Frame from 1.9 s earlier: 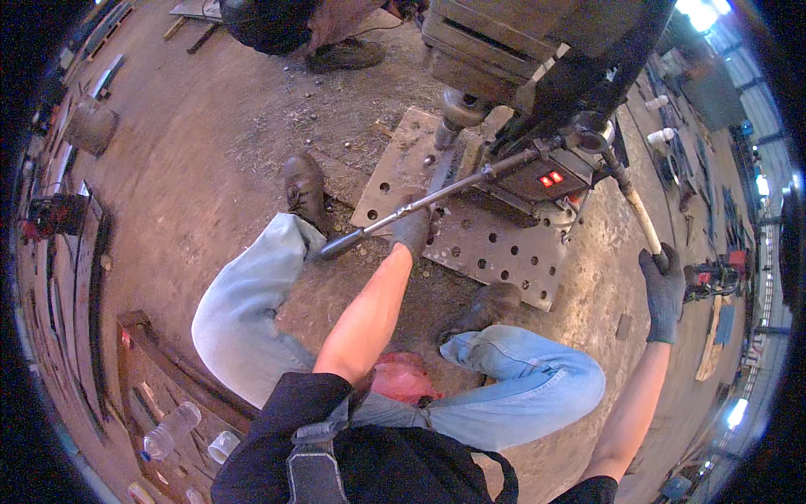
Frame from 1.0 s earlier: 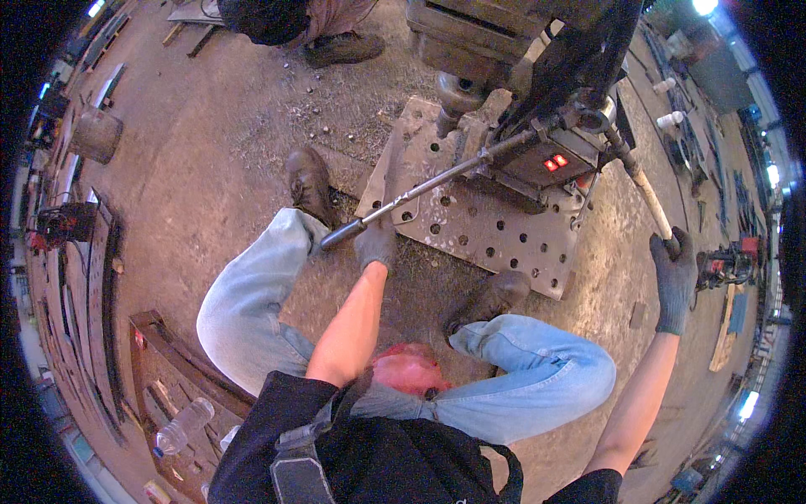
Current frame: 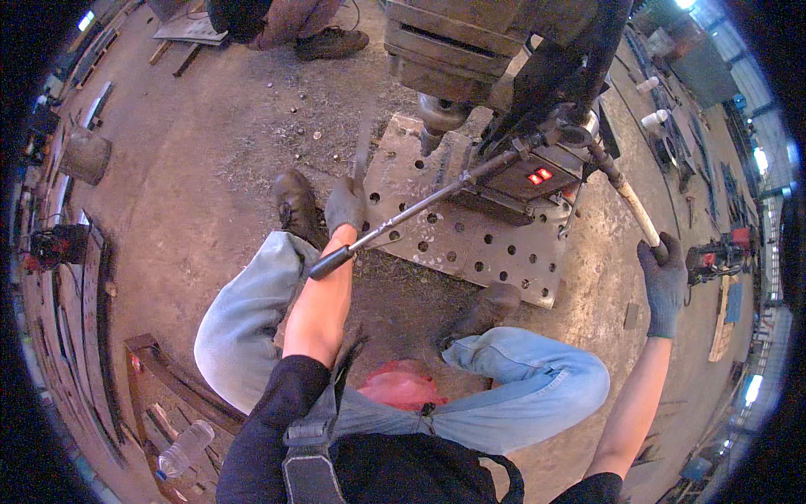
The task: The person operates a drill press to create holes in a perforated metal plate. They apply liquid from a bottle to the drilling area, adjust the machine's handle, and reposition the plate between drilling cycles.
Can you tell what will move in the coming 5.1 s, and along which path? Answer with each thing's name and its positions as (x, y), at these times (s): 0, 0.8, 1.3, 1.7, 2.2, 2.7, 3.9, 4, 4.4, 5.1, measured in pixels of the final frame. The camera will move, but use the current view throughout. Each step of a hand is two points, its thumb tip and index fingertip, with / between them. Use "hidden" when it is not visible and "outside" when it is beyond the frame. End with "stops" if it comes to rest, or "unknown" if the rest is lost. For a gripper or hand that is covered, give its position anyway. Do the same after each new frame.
three-spoke drill feed handle: (572, 134) (571, 131) (585, 129) (579, 125) (554, 117) (620, 140) (574, 122) (579, 123) (572, 120) (559, 117)
flat metal strip: (361, 154) (392, 175) (365, 181) (369, 204) stops
left hand: (359, 188)/(353, 188) (381, 205)/(373, 206) (365, 222)/(359, 222) (306, 181)/(320, 183) (179, 37)/(228, 20) outside (290, 52)/(306, 72) (292, 0)/(305, 27) outside outside

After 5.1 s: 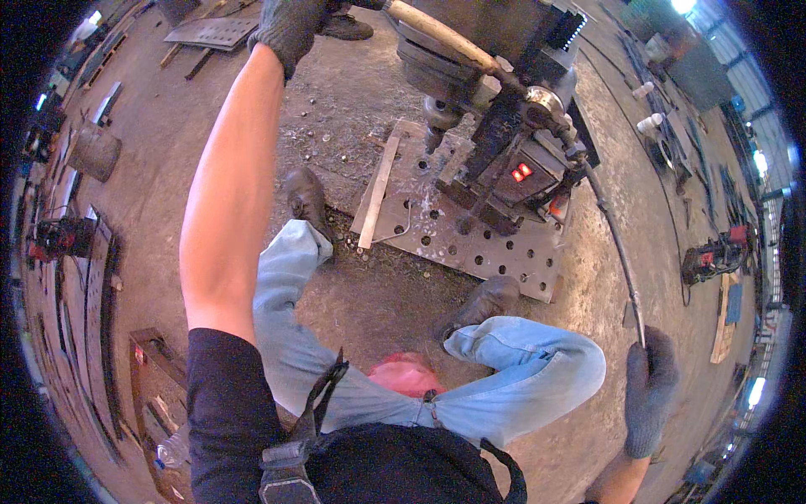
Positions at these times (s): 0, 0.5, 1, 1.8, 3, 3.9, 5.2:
three-spoke drill feed handle: (539, 108) (561, 113) (544, 111) (560, 110) (553, 100) (551, 99) (556, 105)
flat metal strip: (379, 192) (379, 192) (379, 192) (379, 192) (379, 192) (365, 177) (420, 181)
left hand: outside (320, 14)/(353, 38) outside/(342, 11) outside outside (367, 209)/(358, 209) (397, 209)/(395, 209)
right hand: (641, 347)/(648, 334) (687, 282)/(689, 277) (676, 331)/(682, 319) (636, 308)/(637, 314) (674, 290)/(676, 291) (651, 331)/(658, 323) (648, 337)/(654, 331)

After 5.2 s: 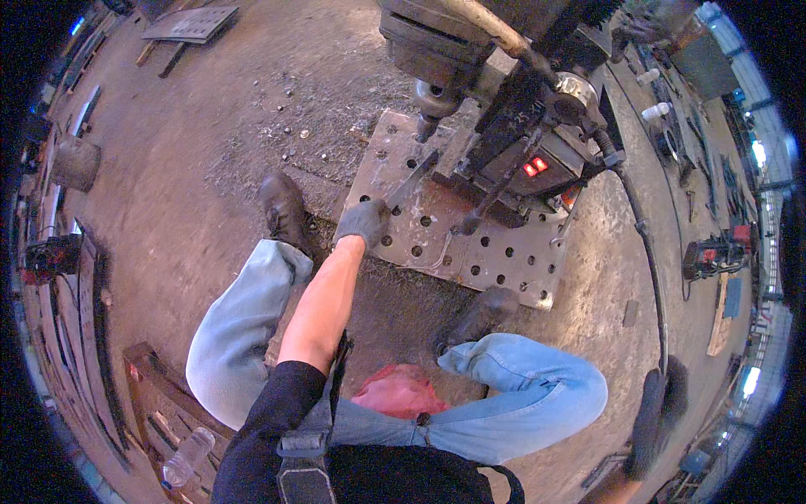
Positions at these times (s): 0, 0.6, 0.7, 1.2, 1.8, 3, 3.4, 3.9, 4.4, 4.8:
three-spoke drill feed handle: (570, 101) (569, 112) (572, 115) (571, 114) (569, 114) (572, 112) (568, 109) (560, 97) (597, 118) (597, 116)
flat metal strip: (409, 184) (403, 160) (404, 159) (404, 189) (345, 151) (373, 152) (385, 190) (397, 215) stops
left hand: (385, 215)/(382, 213) (378, 186)/(374, 188) (376, 182)/(371, 183) (388, 199)/(384, 201) (358, 163)/(353, 168) (374, 178)/(366, 182) (387, 203)/(377, 202) (191, 54)/(278, 17) outside outside
right hand: (653, 376)/(661, 366) (590, 338)/(587, 346) (590, 339)/(587, 347) (571, 333)/(568, 340) (557, 323)/(554, 329) (560, 319)/(555, 327) (562, 320)/(560, 319) (657, 365)/(664, 346) (650, 368)/(663, 347) (664, 354)/(670, 340)

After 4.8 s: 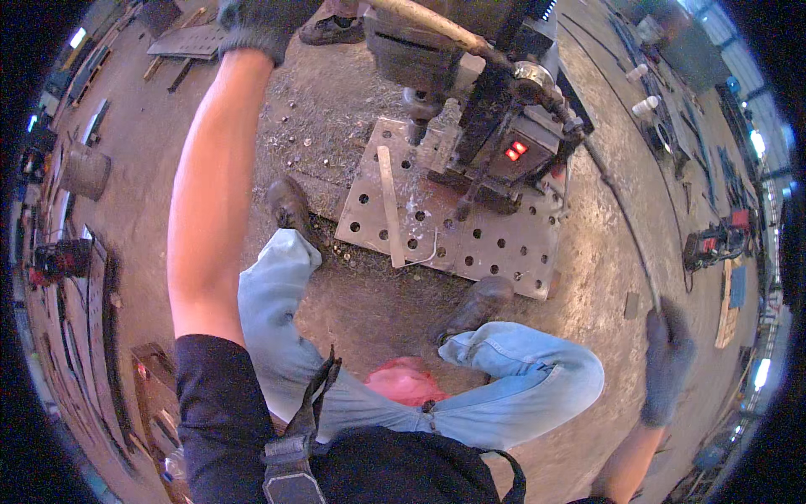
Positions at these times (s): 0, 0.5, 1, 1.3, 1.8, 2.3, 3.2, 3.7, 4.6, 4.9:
three-spoke drill feed handle: (530, 83) (530, 78) (501, 63) (513, 66) (512, 69) (554, 124) (544, 115) (499, 72) (515, 65) (538, 77)
left hand: outside outside outside outside (314, 0)/(302, 18) unknown
right hand: (654, 317)/(659, 304) (657, 288)/(660, 278) (642, 302)/(646, 291) (696, 268)/(698, 258) (710, 316)/(718, 295) unknown

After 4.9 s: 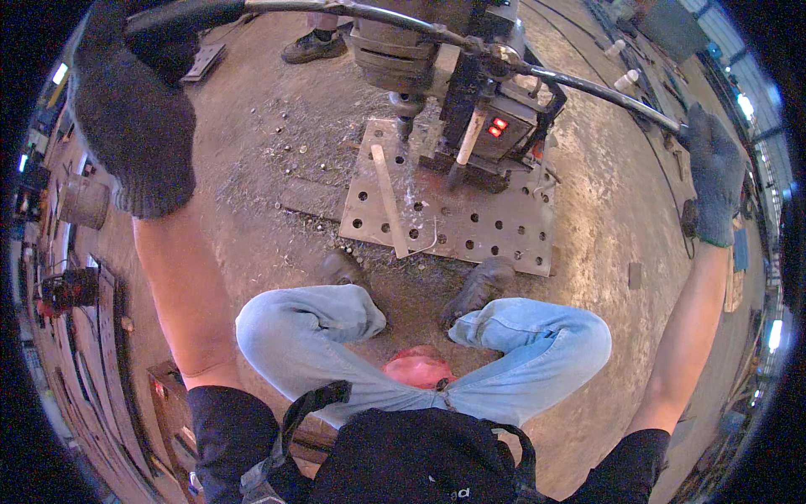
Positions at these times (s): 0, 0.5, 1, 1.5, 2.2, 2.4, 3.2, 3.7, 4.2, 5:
three-spoke drill feed handle: (499, 62) (502, 62) (502, 60) (503, 57) (505, 44) (514, 47) (506, 49) (512, 47) (506, 55) (485, 27)
right hand: (691, 114)/(694, 119) (692, 112)/(699, 116) (686, 103)/(691, 111) (678, 116)/(674, 120) (548, 127)/(555, 120) (508, 126)/(532, 94) (667, 151)/(658, 142) (699, 95)/(680, 98) (666, 170)/(649, 164) (511, 131)/(517, 96)

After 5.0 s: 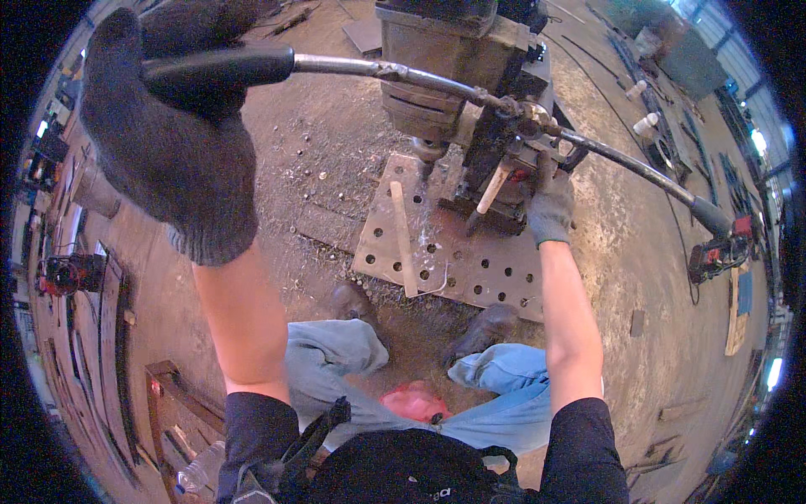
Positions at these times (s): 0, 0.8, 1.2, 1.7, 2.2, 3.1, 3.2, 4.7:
three-spoke drill feed handle: (526, 121) (502, 101) (538, 124) (544, 138) (518, 120) (512, 116) (517, 114) (534, 115)
plastic bottle of milky liquid with a dark cap: hidden (534, 400) (572, 388) (627, 365) (583, 283) (447, 333) (447, 332) (433, 322)
left hand: (153, 30)/outside (159, 82)/(182, 58) (181, 88)/(218, 78) (186, 89)/(245, 84) (187, 96)/(232, 91) (186, 117)/(199, 104) (186, 117)/(198, 105) (155, 137)/(185, 119)
right hand: (533, 183)/(542, 149) (582, 396)/(599, 385) (528, 390)/(541, 391) (640, 364)/(648, 361) (630, 266)/(612, 244) (440, 302)/(435, 310) (440, 302)/(435, 309) (425, 312)/(430, 293)

